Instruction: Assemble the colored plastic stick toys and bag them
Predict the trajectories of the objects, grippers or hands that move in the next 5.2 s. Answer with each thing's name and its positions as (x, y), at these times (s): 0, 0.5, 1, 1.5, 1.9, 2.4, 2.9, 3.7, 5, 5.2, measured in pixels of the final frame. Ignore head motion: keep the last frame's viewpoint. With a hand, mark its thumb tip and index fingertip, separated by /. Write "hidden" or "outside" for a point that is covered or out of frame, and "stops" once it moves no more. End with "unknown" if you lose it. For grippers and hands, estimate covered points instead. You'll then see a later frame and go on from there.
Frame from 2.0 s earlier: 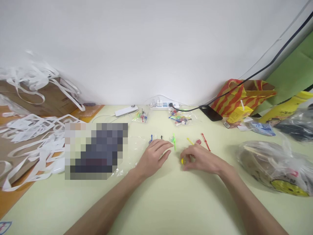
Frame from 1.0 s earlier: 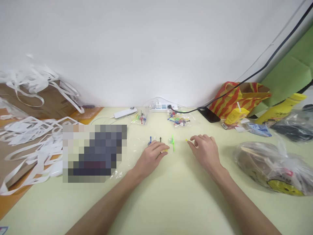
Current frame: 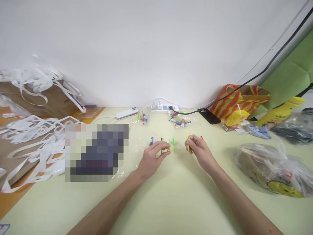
yellow suction cup piece: (170, 149) (174, 151) (175, 152) (176, 149) (187, 141) (183, 140) stops
yellow plastic stick: (188, 146) (178, 151) (178, 153) (183, 151) (190, 140) (184, 140) stops
red suction cup piece: (197, 143) (197, 143) (197, 143) (197, 143) (197, 143) (198, 142) (198, 142) (177, 153) (167, 146) (169, 147)
red plastic stick: (202, 138) (202, 138) (202, 138) (202, 138) (202, 138) (202, 138) (202, 138) (202, 138) (202, 135) (192, 139)
left hand: (169, 152)/(170, 149) (172, 155)/(174, 150) (172, 157)/(175, 152) (172, 154)/(175, 149) (169, 152)/(173, 144) (167, 150)/(172, 146) (166, 150)/(172, 147) (174, 158)/(177, 150) (168, 150)/(170, 144) (170, 151)/(170, 146)
right hand: (187, 139)/(188, 145) (176, 151)/(175, 152) (175, 152)/(175, 155) (175, 148)/(175, 149) (185, 143)/(183, 143) (184, 140)/(181, 140) (196, 143)/(197, 144) (174, 154)/(177, 154) (203, 138)/(202, 140) (190, 140)/(190, 141)

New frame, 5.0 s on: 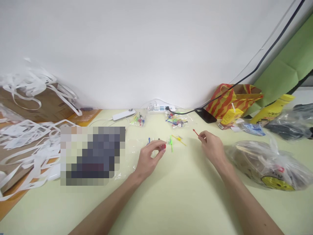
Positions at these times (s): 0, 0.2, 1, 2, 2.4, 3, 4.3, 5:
red suction cup piece: (163, 147) (165, 148) (171, 153) (192, 135) (193, 138) hidden (194, 138) (194, 138)
red plastic stick: (198, 134) (186, 139) (172, 156) (193, 133) (194, 139) hidden (194, 138) (194, 138)
clear plastic bag: (127, 160) (127, 160) (127, 160) (127, 160) (129, 162) (134, 166) (162, 172) (158, 179)
left hand: (165, 150)/(166, 145) (167, 152)/(167, 146) (169, 156)/(171, 150) (148, 143)/(149, 139) (139, 143)/(139, 139) (139, 138)/(140, 139) (164, 153)/(157, 143) (165, 157)/(165, 147)
right hand: (200, 138)/(199, 139) (186, 140)/(186, 140) (172, 152)/(173, 154) (191, 136)/(191, 136) (194, 137)/(195, 135) (191, 136)/(189, 136) (174, 149)/(173, 148) (174, 155)/(175, 151)

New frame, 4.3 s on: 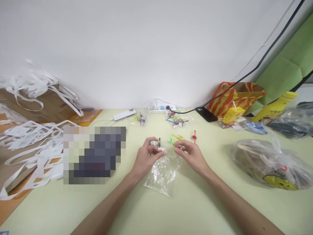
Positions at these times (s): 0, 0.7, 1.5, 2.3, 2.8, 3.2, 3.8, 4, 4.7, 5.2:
blue stick toy: (149, 145) (149, 145) (149, 145) (149, 135) (183, 163) (184, 155) (179, 166) (176, 165) (168, 169) (159, 175)
clear plastic bag: (163, 172) (159, 178) (174, 185) (158, 193) (159, 188) (158, 188) (157, 187) (157, 188) (160, 189) (161, 190)
left hand: (165, 153)/(158, 142) (165, 156)/(166, 146) (186, 195)/(184, 170) (175, 176)/(177, 176) (173, 170)/(175, 168) (173, 168)/(169, 170) (173, 168)/(168, 170) (172, 166)/(166, 169) (172, 162)/(167, 167) (173, 160)/(167, 167)
right hand: (175, 149)/(174, 147) (175, 154)/(176, 151) (174, 145)/(175, 147) (151, 133)/(153, 135) (186, 158)/(188, 160) (186, 150)/(188, 153) (179, 161)/(184, 164) (177, 160)/(183, 163) (173, 164)/(173, 166) (164, 169)/(165, 172)

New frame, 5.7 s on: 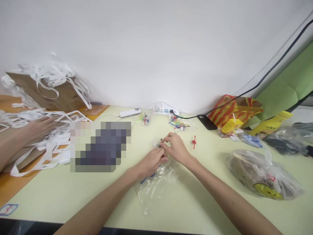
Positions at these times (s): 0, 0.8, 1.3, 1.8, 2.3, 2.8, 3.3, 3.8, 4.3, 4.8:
blue stick toy: (151, 176) (146, 182) (147, 184) hidden hidden hidden hidden hidden hidden hidden
white stick toy: (155, 144) (178, 157) (167, 172) hidden hidden hidden hidden hidden hidden hidden
black stick toy: (160, 145) (160, 145) (160, 145) (160, 145) (160, 145) (157, 144) (181, 157) (170, 164) (156, 171) (154, 171)
clear plastic bag: (156, 184) (155, 189) (156, 189) (154, 188) (155, 182) (156, 181) (156, 179) (153, 182) (149, 183) (149, 183)
left hand: (168, 158)/(163, 162) (169, 162)/(165, 165) (172, 163)/(167, 168) (169, 162)/(166, 167) (168, 160)/(164, 164) (166, 159)/(163, 163) (167, 158)/(163, 163) (166, 158)/(163, 164) (165, 158)/(162, 163) (164, 156)/(162, 162)
right hand: (162, 144)/(162, 145) (180, 156)/(181, 156) (173, 170)/(169, 176) (164, 174)/(169, 178) (167, 166)/(168, 168) (160, 145)/(158, 143) (184, 158)/(181, 159) unknown

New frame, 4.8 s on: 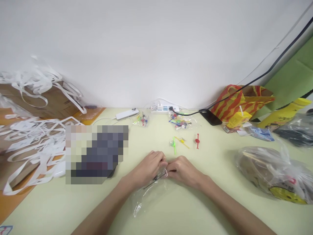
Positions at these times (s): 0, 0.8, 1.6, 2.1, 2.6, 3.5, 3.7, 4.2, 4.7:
yellow suction cup piece: (182, 140) (182, 140) (182, 140) (182, 140) (182, 140) (182, 140) (182, 140) (181, 148) (172, 173)
yellow plastic stick: (182, 142) (182, 142) (182, 142) (182, 142) (182, 142) (182, 142) (182, 142) (182, 148) (171, 177)
black stick toy: (154, 181) (151, 183) (145, 179) (145, 179) (145, 179) hidden hidden hidden hidden
green stick toy: (174, 144) (174, 144) (175, 145) (180, 158) (165, 180) hidden hidden (157, 176) (157, 176)
clear plastic bag: (151, 191) (149, 190) (152, 181) (149, 184) (154, 186) (154, 184) stops
left hand: (165, 161)/(163, 167) (165, 160)/(163, 167) (163, 160)/(163, 164) (161, 169)/(163, 174) (166, 170)/(167, 175) (165, 166)/(166, 170) (166, 165)/(166, 170) stops
right hand: (165, 174)/(166, 180) (159, 178)/(165, 183) (176, 153)/(181, 156) (190, 157)/(191, 161) (177, 171)/(176, 177) (172, 166)/(173, 170) (188, 147)/(189, 147) (191, 148)/(189, 153) (182, 163)/(181, 172)

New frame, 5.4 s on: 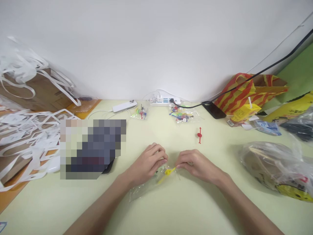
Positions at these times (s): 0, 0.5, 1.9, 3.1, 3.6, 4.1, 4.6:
yellow suction cup piece: (168, 172) (152, 181) (149, 187) stops
yellow plastic stick: (167, 175) (149, 184) (148, 192) stops
red suction cup piece: (200, 135) (200, 135) (197, 132) (160, 181) (158, 185) (150, 189) (150, 188)
red plastic stick: (200, 135) (200, 135) (197, 131) (163, 184) (158, 188) (150, 191) (150, 191)
left hand: (165, 160)/(166, 164) (164, 159)/(165, 165) (165, 160)/(167, 164) (166, 160)/(167, 165) (166, 160)/(167, 165) (166, 161)/(168, 166) (163, 154)/(167, 150)
right hand: (178, 164)/(176, 172) (168, 176)/(168, 178) (202, 140)/(202, 142) (175, 175)/(171, 180) (174, 180)/(171, 184) (166, 185)/(177, 183) (174, 160)/(176, 160)

